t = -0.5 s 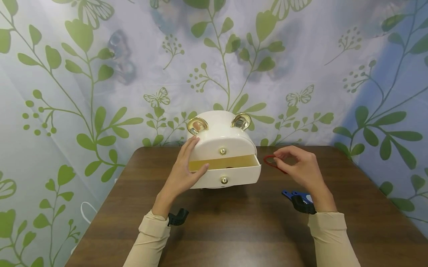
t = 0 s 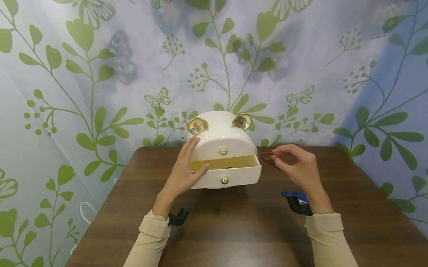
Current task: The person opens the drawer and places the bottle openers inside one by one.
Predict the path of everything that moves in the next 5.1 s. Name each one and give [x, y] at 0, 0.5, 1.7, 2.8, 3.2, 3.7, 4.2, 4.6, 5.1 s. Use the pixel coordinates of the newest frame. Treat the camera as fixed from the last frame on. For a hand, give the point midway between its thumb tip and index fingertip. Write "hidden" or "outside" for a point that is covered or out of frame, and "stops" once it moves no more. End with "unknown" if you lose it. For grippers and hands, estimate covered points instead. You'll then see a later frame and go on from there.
red bottle opener: [272, 159] [262, 159] [246, 162] hidden hidden hidden hidden hidden hidden
right hand: [277, 157] [269, 156] [240, 164] [235, 167] [234, 172] [232, 179] [230, 180] stops

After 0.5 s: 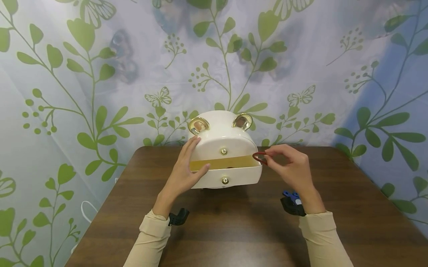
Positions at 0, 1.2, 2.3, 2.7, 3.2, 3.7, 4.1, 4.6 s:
red bottle opener: [263, 159] [247, 162] hidden hidden hidden hidden hidden hidden
right hand: [270, 156] [241, 164] [236, 167] [235, 172] [233, 179] [231, 180] stops

